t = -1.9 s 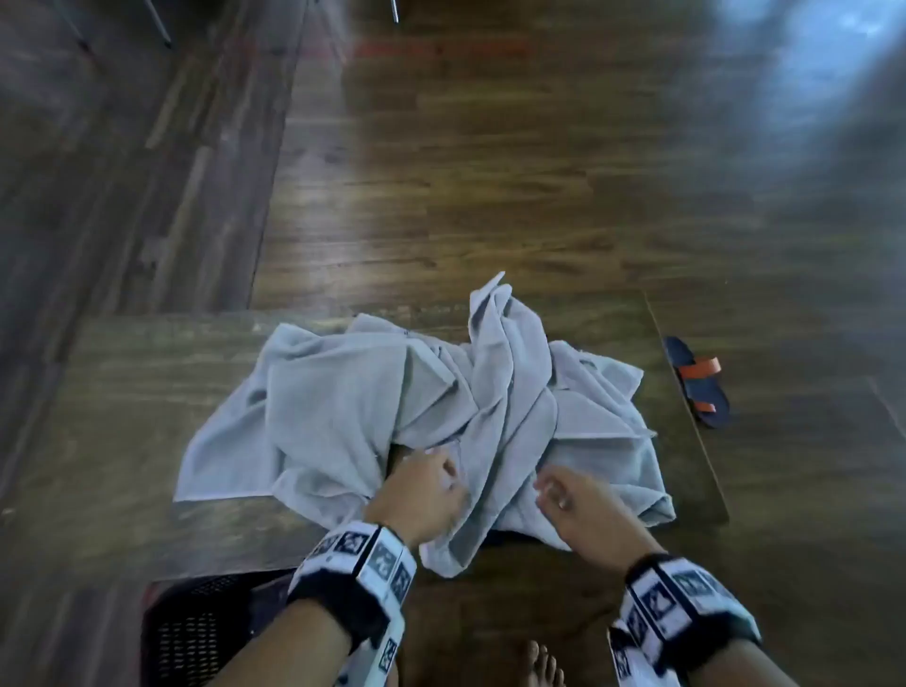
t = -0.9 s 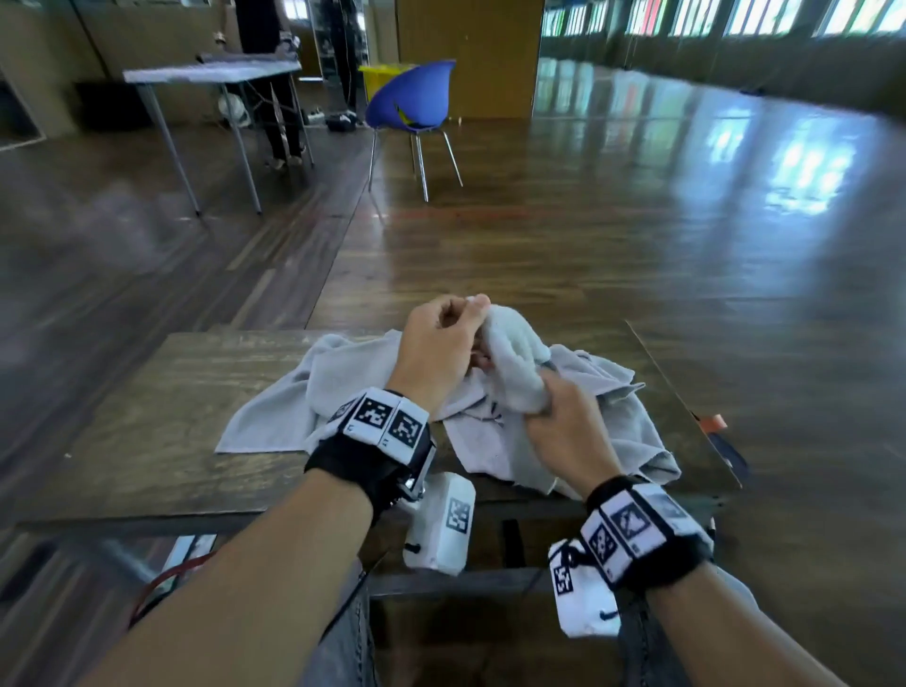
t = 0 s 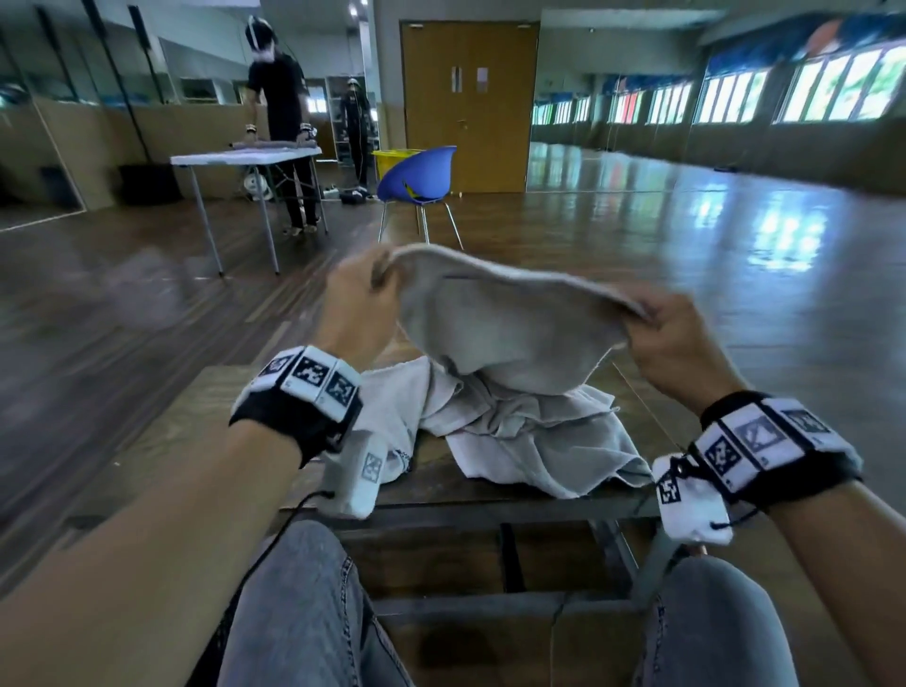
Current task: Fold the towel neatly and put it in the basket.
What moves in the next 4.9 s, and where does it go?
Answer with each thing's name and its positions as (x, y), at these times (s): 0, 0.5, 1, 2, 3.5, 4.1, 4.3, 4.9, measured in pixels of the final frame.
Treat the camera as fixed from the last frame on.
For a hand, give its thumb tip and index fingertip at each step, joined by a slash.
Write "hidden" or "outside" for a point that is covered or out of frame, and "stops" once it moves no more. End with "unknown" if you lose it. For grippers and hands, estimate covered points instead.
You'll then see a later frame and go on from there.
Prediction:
grey towel with checkered stripe: (510, 319) (507, 474) (500, 460) (491, 306) (529, 437) (512, 422) (513, 444) (512, 410)
left hand: (399, 273)/(411, 279) (431, 451)/(403, 461) (451, 440)/(440, 453) (420, 271)/(420, 286) (447, 426)/(423, 437) (445, 340)/(444, 346) (441, 374)/(442, 375) (452, 368)/(444, 372)
right hand: (606, 313)/(588, 308) (587, 463)/(617, 482) (545, 449)/(565, 462) (559, 275)/(551, 276) (631, 426)/(627, 436) (558, 348)/(560, 355) (540, 385)/(543, 390) (555, 376)/(549, 372)

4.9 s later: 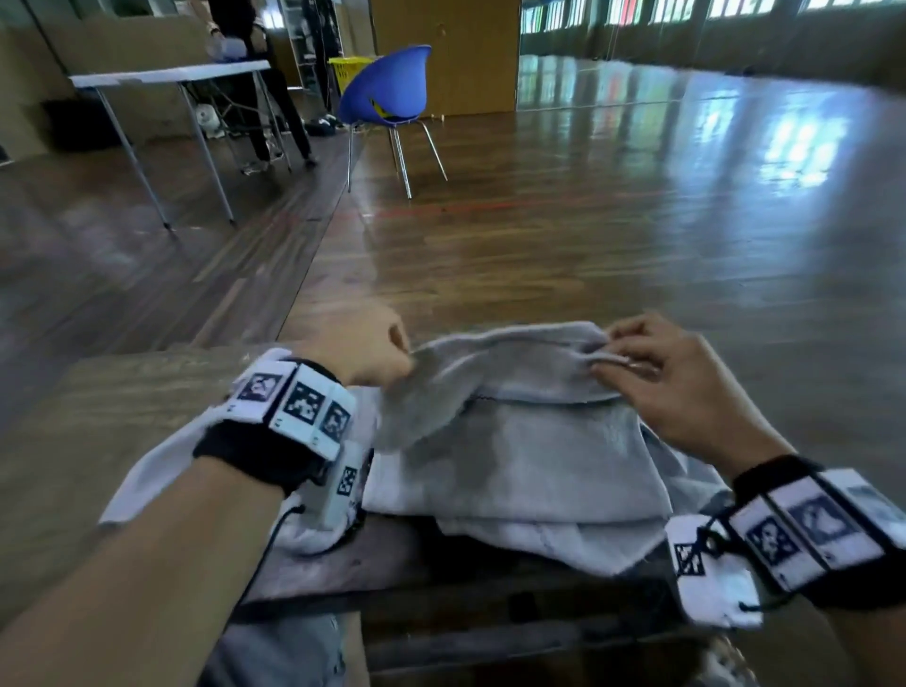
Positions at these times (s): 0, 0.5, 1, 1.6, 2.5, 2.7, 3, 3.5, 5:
grey towel with checkered stripe: (517, 425) (550, 459) (559, 449) (569, 453) (564, 441) (557, 421) (537, 420) (527, 423) (527, 437)
left hand: (413, 359)/(401, 365) (585, 368)/(546, 396) (563, 357)/(550, 365) (579, 359)/(576, 364) (559, 385)/(547, 389) (497, 372)/(479, 386) (437, 359)/(434, 364) (416, 364)/(401, 351) (410, 383)/(399, 398)
right hand: (589, 369)/(580, 365) (569, 404)/(560, 405) (551, 387)/(564, 375) (578, 366)/(590, 366) (593, 348)/(599, 343) (659, 317)/(668, 321) (678, 330)/(683, 327) (669, 336)/(676, 344) (638, 380)/(649, 385)

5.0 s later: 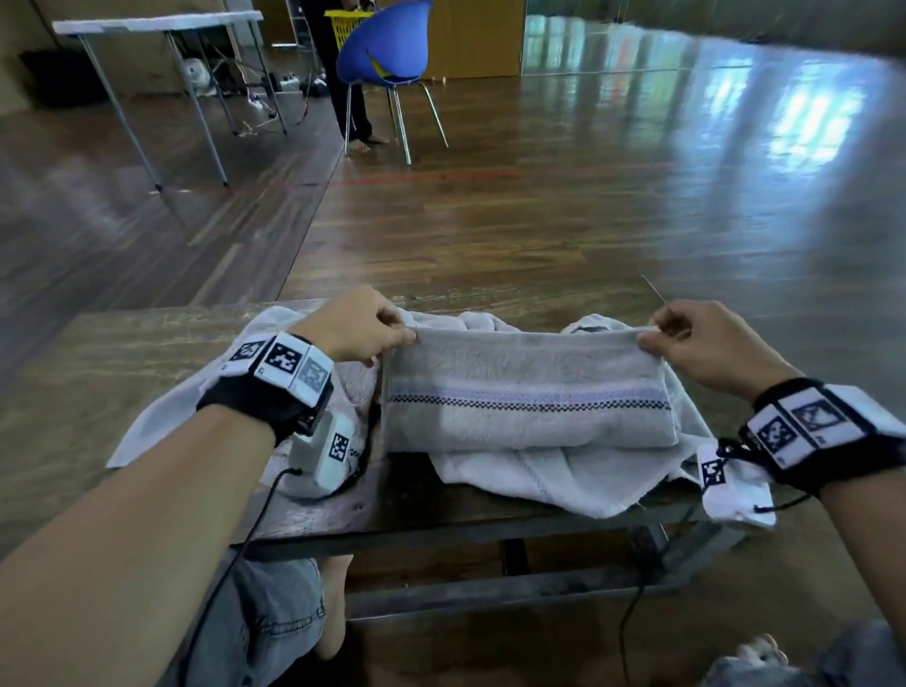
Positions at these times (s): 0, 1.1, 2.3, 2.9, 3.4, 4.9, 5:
grey towel with checkered stripe: (527, 390) (549, 241) (544, 373) (545, 330) (544, 371) (527, 412) (528, 411)
left hand: (413, 335)/(402, 349) (393, 232)/(394, 214) (427, 373)/(416, 391) (434, 267)/(445, 272) (410, 383)/(407, 400) (410, 432)/(382, 441) (410, 431)/(383, 436)
right hand: (637, 337)/(648, 341) (717, 229)/(739, 214) (660, 381)/(682, 406) (673, 274)/(662, 278) (661, 392)/(697, 423) (647, 442)/(701, 470) (647, 445)/(701, 468)

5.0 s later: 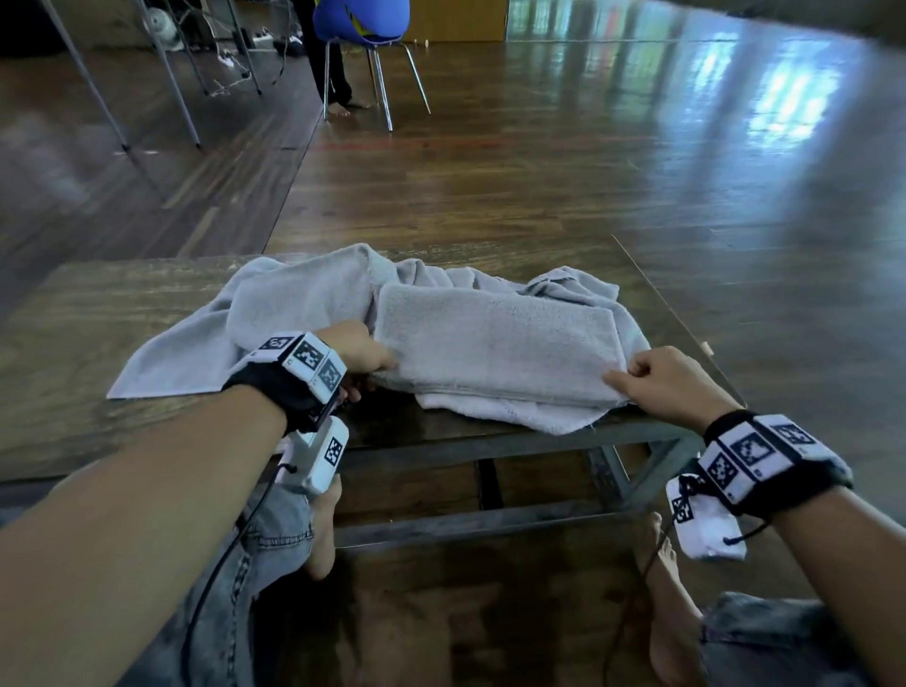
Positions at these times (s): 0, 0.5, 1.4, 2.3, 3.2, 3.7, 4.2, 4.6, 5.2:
grey towel with checkered stripe: (500, 344) (498, 345) (495, 345) (497, 349) (500, 347) (503, 345) (566, 324) (571, 340) (569, 336)
left hand: (393, 364)/(369, 369) (380, 380)/(361, 368) (490, 358)/(465, 305) (446, 347)/(415, 308) (409, 342)/(392, 318) (411, 350)/(397, 358) (580, 310)/(568, 288) (576, 402)/(576, 358) (614, 377)/(611, 370)
right hand: (604, 373)/(646, 388) (608, 386)/(642, 386) (498, 361)/(512, 309) (526, 359)/(576, 315) (463, 363)/(462, 320) (462, 366)/(458, 323) (592, 274)/(544, 300) (603, 347)/(607, 342) (612, 339)/(622, 372)

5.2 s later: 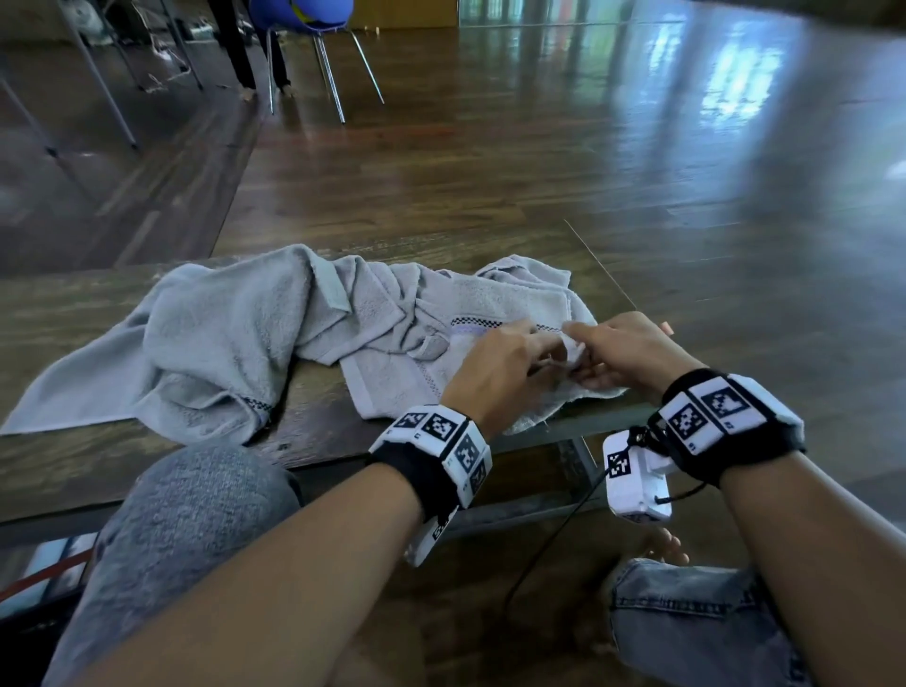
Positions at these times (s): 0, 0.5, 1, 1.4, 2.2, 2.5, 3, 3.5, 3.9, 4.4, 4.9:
grey towel with checkered stripe: (517, 329) (532, 339) (514, 335) (499, 338) (494, 342) (500, 337) (488, 311) outside outside outside outside
left hand: (563, 369)/(560, 362) (542, 346)/(537, 335) (517, 354)/(503, 303) (518, 352)/(472, 300) (465, 333)/(440, 300) (469, 314)/(450, 317) (503, 289)/(483, 313) (43, 204)/(84, 253) outside unknown
right hand: (562, 329)/(574, 362) (588, 339)/(601, 350) (508, 331)/(504, 310) (510, 331)/(542, 299) (539, 327)/(571, 311) (539, 327)/(571, 311) (529, 304)/(573, 291) (253, 222)/(303, 204) outside outside outside

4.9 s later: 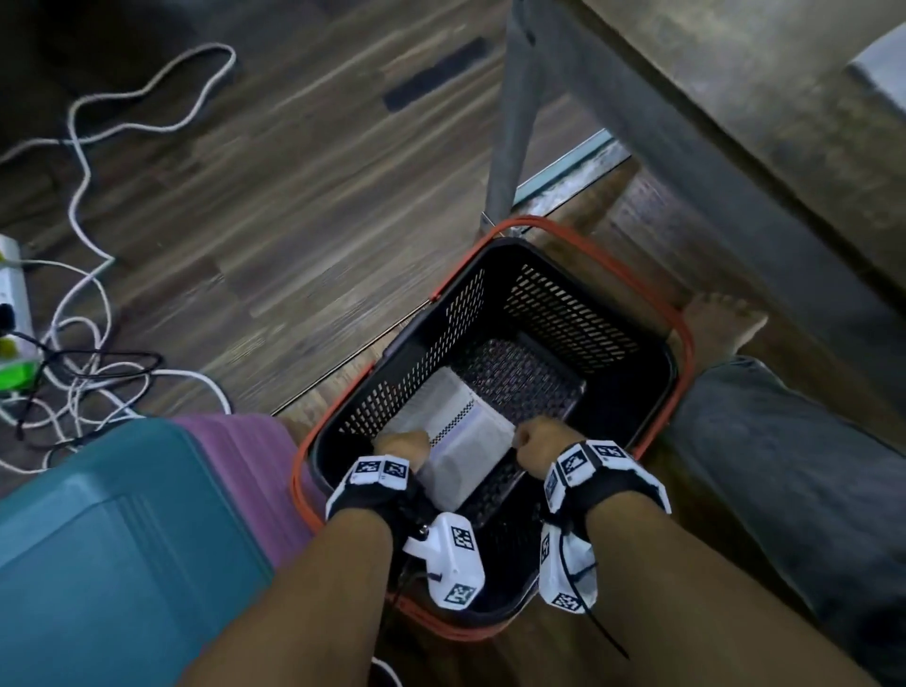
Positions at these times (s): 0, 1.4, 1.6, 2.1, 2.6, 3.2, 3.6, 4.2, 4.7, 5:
grey towel with checkered stripe: (450, 433) outside outside hidden hidden hidden hidden hidden hidden hidden
left hand: (417, 441)/(414, 449) (646, 248)/(645, 270) outside outside outside outside outside outside unknown
right hand: (521, 446)/(513, 446) (773, 99)/(735, 170) unknown

